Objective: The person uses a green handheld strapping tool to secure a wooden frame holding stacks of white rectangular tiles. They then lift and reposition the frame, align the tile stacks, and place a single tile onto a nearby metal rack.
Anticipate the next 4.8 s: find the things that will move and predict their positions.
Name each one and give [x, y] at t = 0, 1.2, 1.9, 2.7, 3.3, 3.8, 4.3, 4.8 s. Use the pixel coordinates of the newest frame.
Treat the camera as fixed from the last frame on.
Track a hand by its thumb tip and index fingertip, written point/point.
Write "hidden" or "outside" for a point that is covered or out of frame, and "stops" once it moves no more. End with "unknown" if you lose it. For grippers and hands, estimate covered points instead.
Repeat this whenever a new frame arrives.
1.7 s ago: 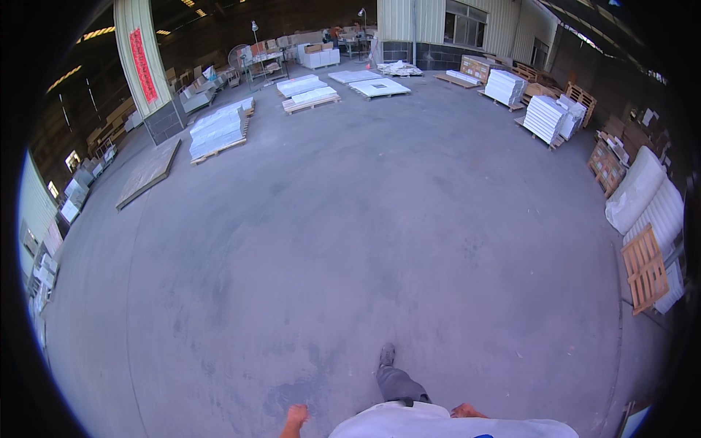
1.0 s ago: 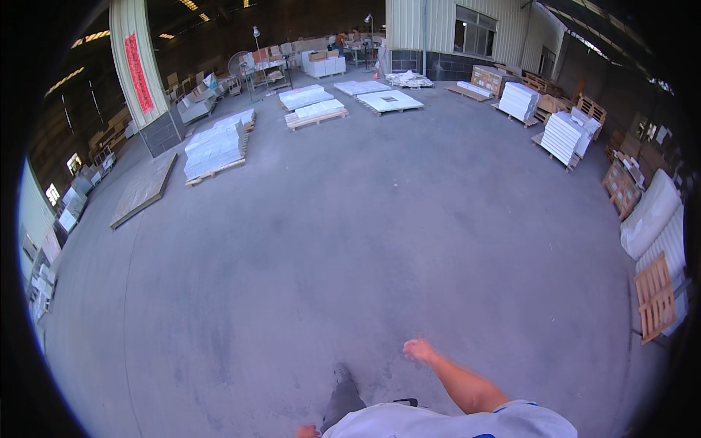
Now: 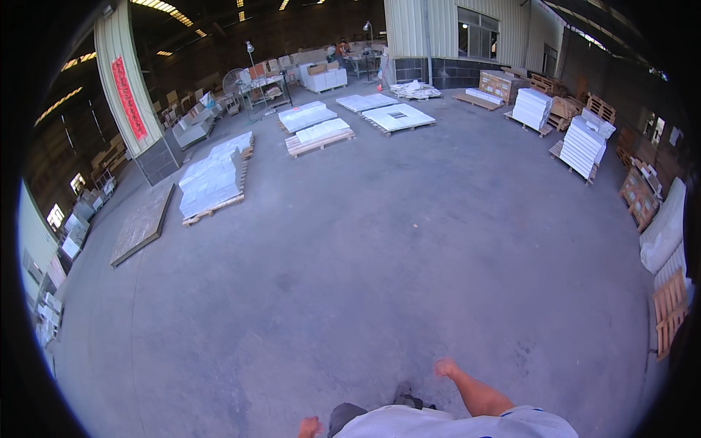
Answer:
left hand: [316, 418]/[319, 419] [313, 384]/[316, 390] [313, 398]/[317, 404] [315, 396]/[317, 400] [315, 379]/[319, 383] [279, 220]/[289, 219] [246, 137]/[276, 126] [303, 416]/[297, 420]
right hand: [432, 368]/[431, 369] [431, 377]/[428, 380] [432, 387]/[430, 390] [430, 384]/[428, 386] [430, 385]/[427, 387] [433, 387]/[430, 389] [433, 389]/[431, 391] [437, 396]/[435, 399]

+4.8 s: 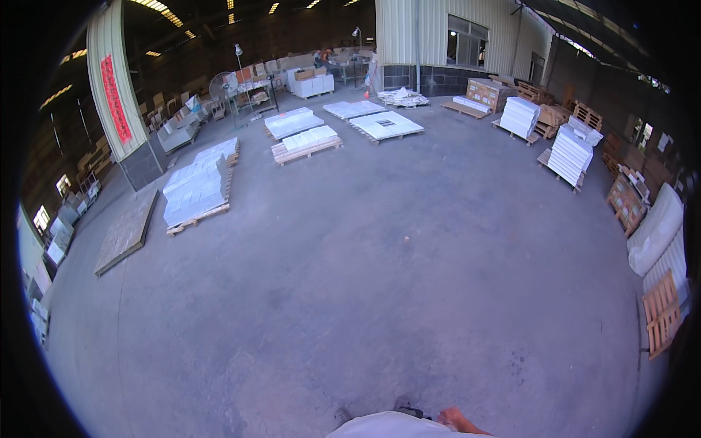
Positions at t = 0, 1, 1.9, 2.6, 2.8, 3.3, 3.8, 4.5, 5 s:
left hand: outside [568, 322]/[597, 294] [339, 399]/[333, 400] outside/[455, 437] outside outside outside unknown
right hand: [440, 411]/[437, 414] [450, 435]/outside outside outside outside outside unknown

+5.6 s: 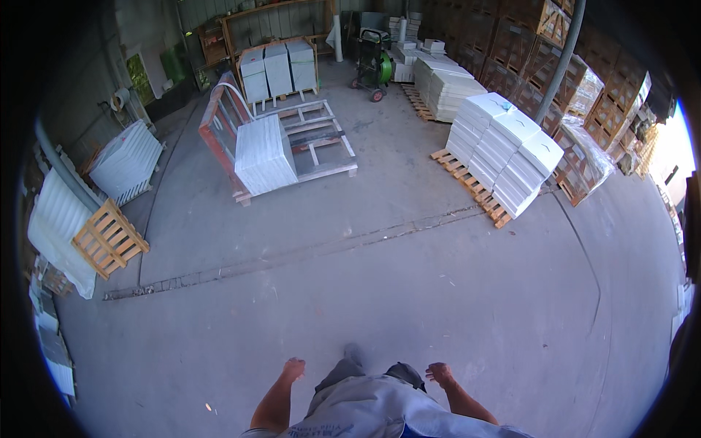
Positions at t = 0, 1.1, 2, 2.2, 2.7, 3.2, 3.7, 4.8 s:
left hand: [302, 363]/[304, 366] [304, 227]/[304, 229] [299, 170]/[302, 177] [294, 168]/[298, 177] [284, 167]/[289, 179] stops
right hand: [429, 367]/[427, 367] [391, 181]/[391, 184] [354, 124]/[354, 126] [328, 115]/[329, 119] [291, 119]/[294, 123] [275, 124]/[281, 121] stops

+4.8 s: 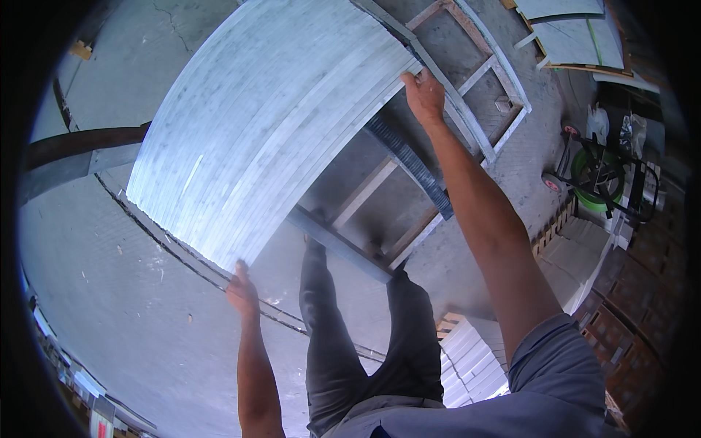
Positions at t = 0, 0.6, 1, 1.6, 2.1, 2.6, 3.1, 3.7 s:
white marble tile: [319, 169] [310, 171] [312, 174] [316, 161] [332, 142] [329, 145] [299, 189] [244, 264]
left hand: [239, 263]/[245, 276] [241, 262]/[241, 278] [239, 265]/[236, 275] [367, 126]/[348, 128] [362, 127]/[342, 131] [279, 231]/[267, 227] [246, 275]/[237, 270] [205, 339]/[202, 340]
right hand: [404, 73]/[414, 74] [399, 77]/[413, 78] [396, 80]/[414, 78] [395, 78]/[410, 75] [410, 34]/[394, 40] [407, 34]/[393, 44] [390, 113]/[390, 112] [292, 205]/[288, 196]

